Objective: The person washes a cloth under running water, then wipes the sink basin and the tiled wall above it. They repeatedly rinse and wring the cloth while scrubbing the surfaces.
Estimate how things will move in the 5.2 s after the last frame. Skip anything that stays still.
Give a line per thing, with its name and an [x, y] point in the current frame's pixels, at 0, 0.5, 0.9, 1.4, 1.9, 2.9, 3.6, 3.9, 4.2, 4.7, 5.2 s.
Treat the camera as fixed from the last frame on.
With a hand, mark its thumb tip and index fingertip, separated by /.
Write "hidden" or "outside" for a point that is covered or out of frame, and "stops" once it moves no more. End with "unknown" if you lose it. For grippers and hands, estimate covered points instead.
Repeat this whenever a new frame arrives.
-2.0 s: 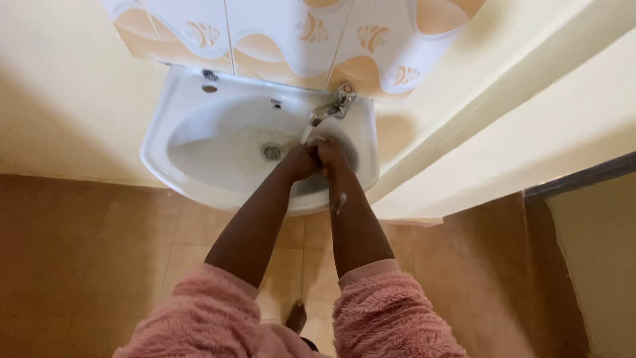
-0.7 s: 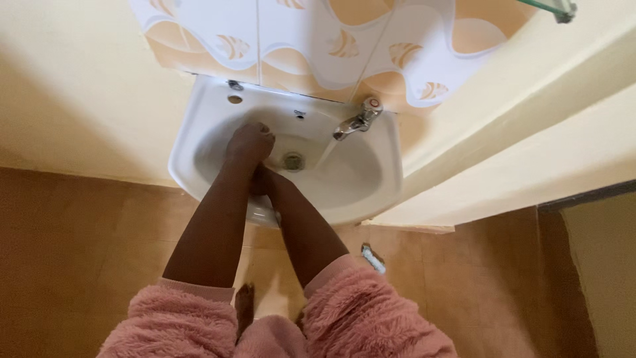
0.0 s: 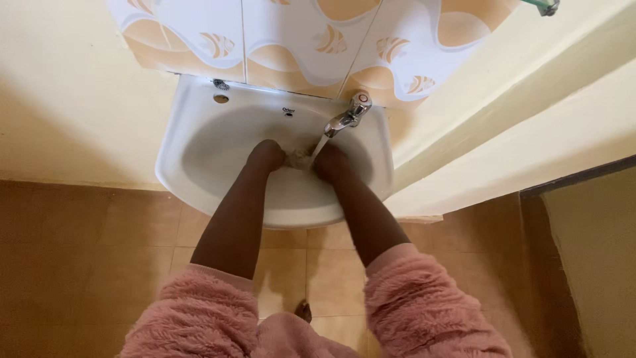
off-white cloth: [298, 159] [300, 159] [311, 144] [305, 153] [301, 163] [304, 165] [305, 165] [297, 169] [297, 144] [301, 159] [311, 178]
left hand: [276, 158]/[273, 161] [297, 166]/[292, 168] [310, 137]/[312, 144] [307, 143]/[304, 148] [300, 140]/[292, 134] [290, 172]/[286, 178] [294, 181]/[287, 180] [313, 158]/[309, 164] [309, 145]/[304, 154] [300, 133]/[296, 148] [327, 159]/[323, 169]
right hand: [313, 171]/[309, 156] [299, 155]/[305, 144] [289, 158]/[294, 153] [311, 164]/[313, 164] [338, 140]/[338, 140] [313, 165]/[318, 156] [304, 165]/[315, 154] [290, 171]/[296, 158] [297, 148]/[301, 150] [299, 170]/[310, 152] [313, 188]/[308, 181]

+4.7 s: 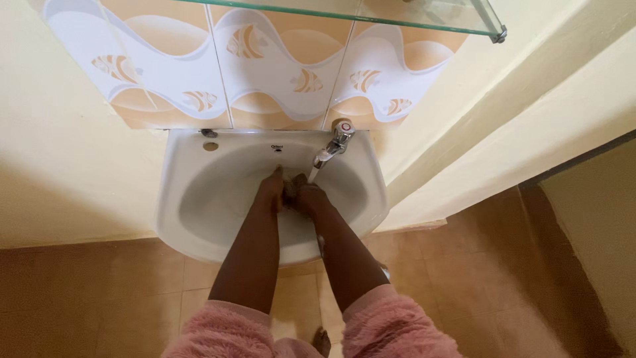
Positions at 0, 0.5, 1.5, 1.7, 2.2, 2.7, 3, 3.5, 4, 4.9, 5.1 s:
off-white cloth: [289, 189] [301, 206] [317, 205] [319, 201] [299, 186] [291, 168] [288, 187] [288, 177] [272, 177] [266, 198] [266, 184]
chrome tap knob with red ring: [345, 128] [345, 128] [349, 145] [350, 140] [335, 136] stops
left hand: [283, 165]/[283, 179] [314, 184]/[312, 194] [315, 173]/[321, 182] [315, 171]/[315, 182] [292, 155]/[294, 162] [298, 173]/[299, 169] [284, 171]/[294, 174] [281, 170]/[278, 168] [244, 164]/[240, 164] [270, 191]/[260, 169] [266, 160]/[268, 157]
right hand: [289, 200]/[297, 180] [304, 216]/[298, 210] [344, 151]/[348, 133] [340, 150]/[357, 128] [326, 160]/[335, 163] [304, 174]/[292, 171] [289, 168]/[282, 171] [308, 149]/[282, 155] [294, 174]/[296, 178] [258, 164]/[259, 160] [271, 139]/[275, 126]

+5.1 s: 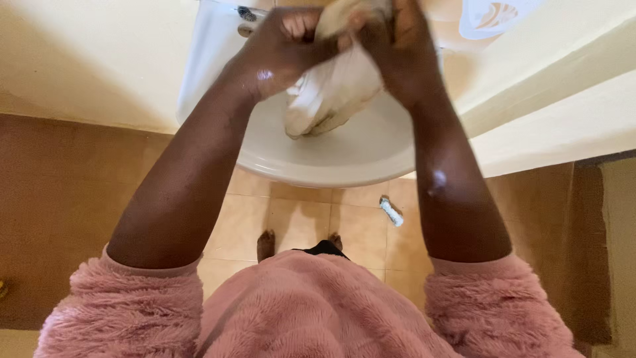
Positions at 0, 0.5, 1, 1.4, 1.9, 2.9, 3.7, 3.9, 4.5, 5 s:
off-white cloth: [333, 82] [308, 70] [325, 72] [312, 84] [301, 149] [332, 96] [317, 94] [335, 122] hidden hidden
left hand: [349, 45]/[347, 44] [262, 35]/[237, 13] [334, 121]/[331, 116] [319, 70]/[334, 78] [343, 150]/[329, 147] [318, 102]/[310, 87] [337, 104]/[338, 113] [344, 167]/[327, 163] [316, 118]/[312, 114] [359, 115]/[338, 104]
right hand: [357, 19]/[365, 6] [333, 103]/[340, 74] [345, 44]/[356, 35] [321, 126]/[317, 96] [327, 116]/[323, 88] [332, 108]/[329, 122] [347, 120]/[350, 77] [335, 135]/[324, 121] [302, 128]/[310, 130] [326, 108]/[346, 133]

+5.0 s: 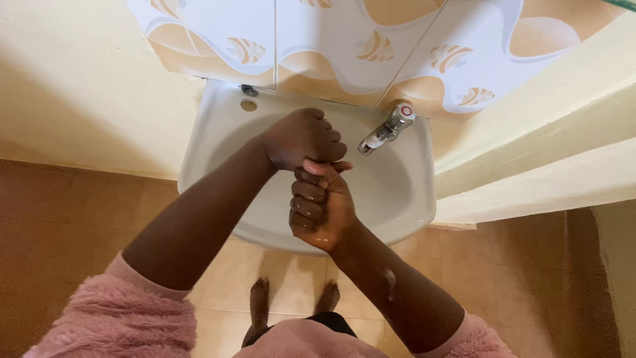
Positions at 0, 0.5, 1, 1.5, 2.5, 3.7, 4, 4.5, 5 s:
off-white cloth: hidden [319, 168] [305, 149] [323, 119] [310, 168] [293, 161] [304, 143] [313, 155] [322, 125]
left hand: [341, 165]/[323, 155] [327, 151]/[323, 134] [297, 139]/[296, 131] [216, 100]/[226, 103] [292, 120]/[315, 123] [285, 131]/[296, 128] [236, 118]/[224, 131] [225, 116]/[209, 104] [224, 82]/[214, 89]
right hand: [308, 162]/[327, 185] [306, 175]/[312, 191] [328, 156]/[326, 150] [451, 124]/[436, 110] [320, 160]/[336, 131] [335, 148]/[327, 150] [412, 98]/[398, 104] [408, 103]/[428, 86] [416, 96]/[422, 101]

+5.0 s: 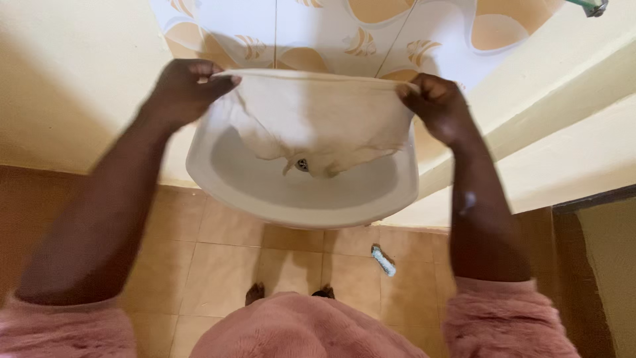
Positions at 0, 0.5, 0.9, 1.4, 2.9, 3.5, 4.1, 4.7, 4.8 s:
off-white cloth: [318, 119] [320, 140] [323, 125] [314, 140] [300, 210] [315, 222] [388, 218] [362, 220] [364, 214]
left hand: [234, 83]/[224, 91] [312, 98]/[316, 95] [326, 93]/[334, 78] [291, 122]/[305, 121] [241, 216]/[244, 222] [324, 243]/[332, 240] [338, 238]/[343, 238] [300, 230]/[305, 228] [294, 228]/[299, 225]
right hand: [396, 91]/[402, 97] [334, 116]/[330, 112] [349, 136]/[311, 138] [334, 115]/[319, 112] [307, 228]/[299, 195] [315, 239]/[316, 207] [379, 237]/[378, 211] [370, 235]/[357, 213] [362, 227]/[349, 205]

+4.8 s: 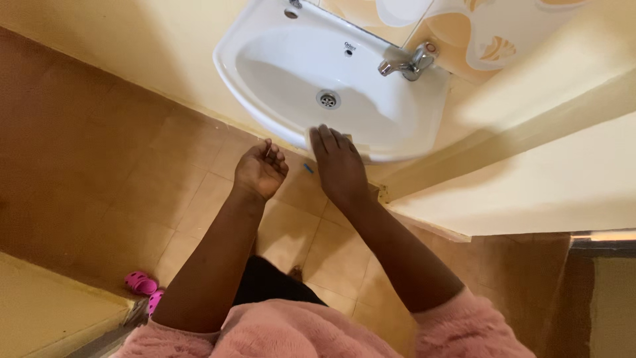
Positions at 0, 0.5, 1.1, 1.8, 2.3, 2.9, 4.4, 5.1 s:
off-white cloth: [328, 142] [230, 94] [208, 95] [171, 19] [177, 41] [200, 44] [286, 34] [286, 29]
left hand: [263, 145]/[268, 143] [224, 124]/[239, 111] [183, 95]/[190, 92] [165, 78]/[168, 76] [159, 67]/[165, 66] [150, 52]/[156, 49] [214, 30]/[220, 31] [220, 36]/[227, 37]
right hand: [323, 156]/[315, 126] [228, 120]/[227, 85] [215, 114]/[201, 108] [175, 42]/[161, 25] [186, 46]/[172, 40] [222, 67]/[211, 42] [302, 43]/[289, 22] [282, 43]/[258, 31]

